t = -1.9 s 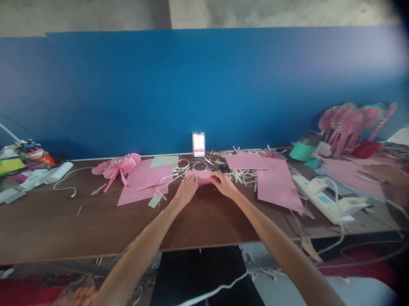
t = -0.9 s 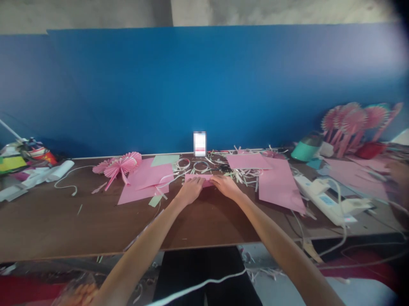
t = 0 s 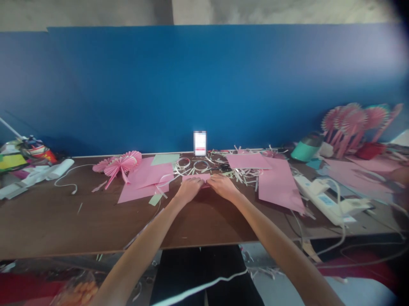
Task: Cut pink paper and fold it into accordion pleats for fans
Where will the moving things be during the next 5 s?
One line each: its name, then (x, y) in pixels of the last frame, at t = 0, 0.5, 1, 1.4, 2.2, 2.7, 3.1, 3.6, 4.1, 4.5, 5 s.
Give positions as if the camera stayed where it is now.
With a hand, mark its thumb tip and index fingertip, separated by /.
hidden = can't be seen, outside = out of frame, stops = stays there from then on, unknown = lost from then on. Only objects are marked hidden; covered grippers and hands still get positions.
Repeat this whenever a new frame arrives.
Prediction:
pink paper sheet with pale green edges: (202, 179) (202, 178) (205, 178) (203, 177) (205, 177) (205, 176) (206, 174) (211, 168) (205, 168) (211, 162) (204, 163)
left hand: (200, 185)/(202, 186) (200, 185)/(202, 186) (197, 183)/(201, 183) (196, 184)/(198, 185) (191, 183)/(201, 179) (185, 185)/(200, 176) (195, 179)/(200, 174) (187, 173)/(189, 168) unknown
right hand: (210, 184)/(210, 186) (213, 184)/(212, 185) (217, 181)/(215, 182) (212, 183)/(210, 184) (218, 179)/(216, 181) (223, 179)/(215, 177) (221, 176)/(215, 175) (223, 169)/(221, 171) (222, 169)/(219, 169) (226, 167)/(225, 167) (220, 171)/(221, 174)

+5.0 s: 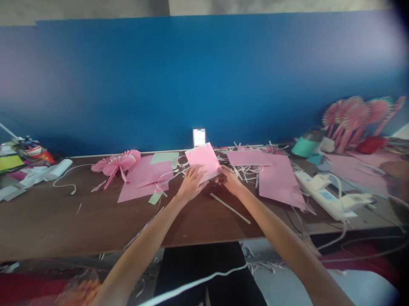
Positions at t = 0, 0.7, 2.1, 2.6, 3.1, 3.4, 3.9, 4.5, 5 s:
pink paper sheet with pale green edges: (203, 161) (202, 163) (206, 172) (216, 162) (208, 170) (209, 171) (208, 170) (202, 170) (201, 169)
left hand: (207, 182)/(208, 172) (206, 180)/(208, 179) (187, 168)/(188, 164) (180, 172)/(182, 167) (194, 172)/(191, 166) (193, 171)/(193, 168) (185, 168)/(184, 167) (209, 184)/(208, 178) (209, 184)/(210, 184)
right hand: (219, 168)/(220, 171) (218, 169)/(218, 171) (222, 169)/(223, 172) (228, 164)/(229, 167) (225, 165)/(223, 166) (225, 166)/(223, 166) (225, 165)/(223, 166) (219, 169)/(217, 169) (218, 169)/(216, 169)

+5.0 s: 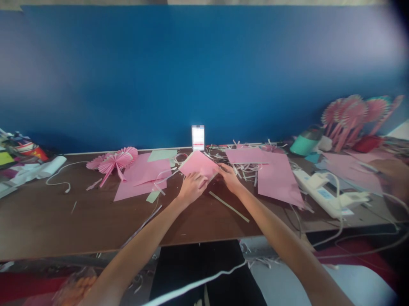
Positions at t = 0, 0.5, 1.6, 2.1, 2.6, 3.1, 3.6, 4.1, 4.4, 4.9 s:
pink paper sheet with pale green edges: (200, 167) (203, 168) (207, 195) (204, 201) (203, 194) (205, 193) stops
left hand: (208, 182)/(208, 182) (194, 173)/(195, 173) (199, 178)/(202, 174) (202, 185)/(199, 186) (197, 183)/(201, 180) (197, 184)/(203, 178) (201, 181)/(201, 176) (202, 182)/(200, 177) stops
right hand: (217, 168)/(215, 168) (219, 166)/(217, 166) (216, 175)/(214, 179) (212, 183)/(208, 182) (214, 179)/(207, 177) (215, 177)/(208, 176) (213, 173)/(208, 171) stops

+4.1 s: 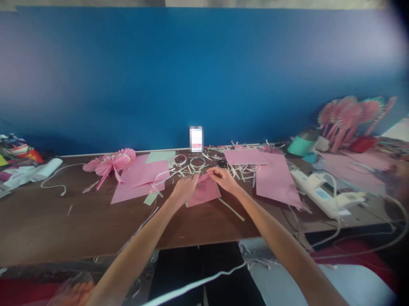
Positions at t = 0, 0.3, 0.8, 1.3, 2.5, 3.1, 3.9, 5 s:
pink paper sheet with pale green edges: (204, 190) (204, 191) (203, 192) (205, 196) (205, 197) (205, 194) (205, 192) (205, 199)
left hand: (200, 183)/(198, 179) (200, 183)/(198, 181) (200, 183)/(199, 181) (200, 183)/(200, 183) (198, 183)/(196, 185) (196, 183)/(198, 185) (197, 181)/(197, 184) (198, 185)/(192, 190)
right hand: (211, 175)/(207, 173) (211, 175)/(208, 173) (210, 175)/(207, 176) (209, 176)/(207, 178) (210, 177)/(208, 180) (212, 177)/(210, 179) (212, 176)/(210, 177) (209, 183)/(209, 184)

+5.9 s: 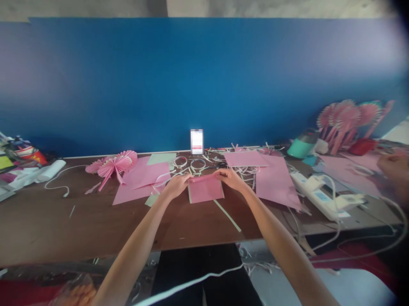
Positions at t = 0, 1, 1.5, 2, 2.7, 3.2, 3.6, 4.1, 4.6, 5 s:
pink paper sheet with pale green edges: (206, 189) (202, 175) (203, 173) (197, 167) (198, 183) (199, 187) (201, 191) (202, 193) (202, 194) (206, 181)
left hand: (193, 179)/(193, 180) (186, 174)/(186, 171) (192, 177)/(198, 171) (191, 178)/(195, 172) (194, 172)/(192, 169) (199, 170)/(200, 169) (200, 177)/(204, 169) (202, 176)/(204, 170) (202, 179)/(205, 176) (199, 176)/(199, 174)
right hand: (217, 176)/(214, 176) (221, 169)/(217, 167) (212, 175)/(209, 174) (209, 178)/(204, 176) (211, 177)/(211, 164) (207, 171)/(206, 162) (210, 174)/(208, 165) (209, 174)/(206, 167) (208, 174)/(204, 173) (217, 167)/(216, 167)

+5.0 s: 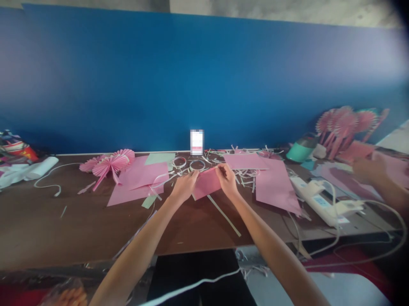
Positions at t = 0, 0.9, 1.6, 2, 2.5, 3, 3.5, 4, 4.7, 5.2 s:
pink paper sheet with pale green edges: (206, 183) (208, 184) (208, 192) (202, 198) (211, 186) (211, 186) (207, 195) (205, 192) (200, 183) (200, 181)
left hand: (199, 177)/(199, 176) (198, 183)/(203, 178) (204, 180)/(206, 181) (207, 182)/(203, 190) (204, 184)/(205, 188) (202, 185)/(203, 189) (204, 189)/(207, 189) (197, 189)/(204, 184) (195, 179)/(196, 178) (192, 179)/(199, 173)
right hand: (218, 169)/(216, 169) (220, 169)/(217, 169) (216, 170)/(214, 171) (209, 177)/(207, 179) (220, 168)/(218, 169) (220, 170)/(214, 166) (213, 178)/(212, 177) (213, 179)/(208, 178) (209, 177)/(205, 167) (208, 177)/(205, 175)

